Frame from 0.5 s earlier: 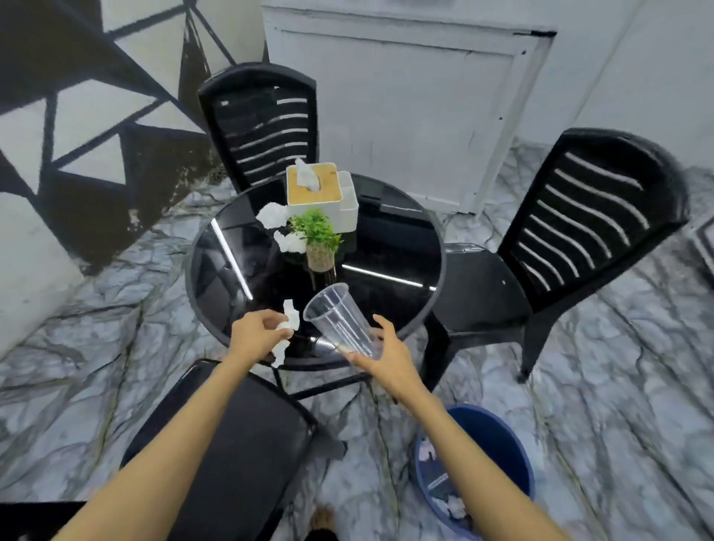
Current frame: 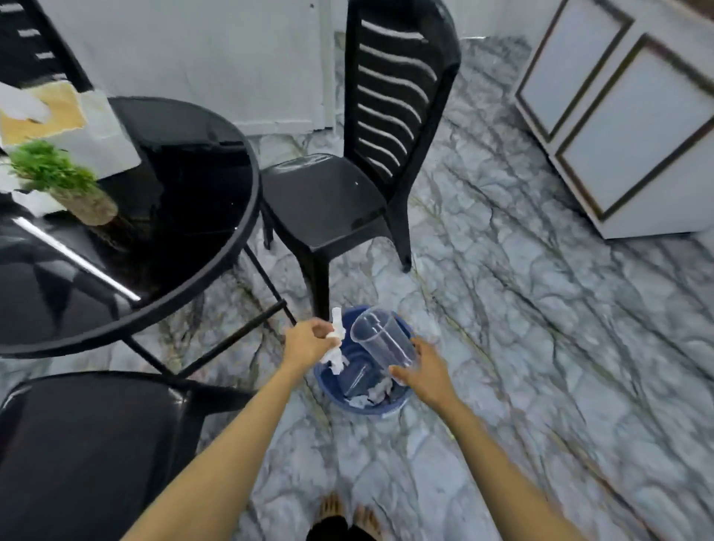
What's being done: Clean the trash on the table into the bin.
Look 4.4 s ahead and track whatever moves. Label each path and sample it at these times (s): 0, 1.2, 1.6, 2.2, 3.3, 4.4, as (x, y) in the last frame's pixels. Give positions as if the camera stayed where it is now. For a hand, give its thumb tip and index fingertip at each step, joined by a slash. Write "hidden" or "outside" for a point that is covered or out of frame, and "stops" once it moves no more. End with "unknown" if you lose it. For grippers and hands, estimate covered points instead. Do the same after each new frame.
clear plastic cup: (384, 340) (361, 376) stops
long twisted white tissue: (336, 340) (322, 385) hidden hidden hidden hidden
crumpled white tissue: (6, 176) (6, 176) (6, 176) (6, 176) outside (352, 349)
crumpled white tissue: (38, 202) (38, 202) (38, 202) (38, 202) (49, 248) (378, 356)
left hand: (338, 339)/(332, 332) (261, 256)/(242, 224) (16, 246)/outside outside (1, 249)/outside (350, 360)/(348, 349)
right hand: (385, 367)/(400, 351) (273, 259)/(297, 220) (48, 263)/(80, 217) outside/(3, 175) (38, 259)/(42, 240) (375, 360)/(377, 350)

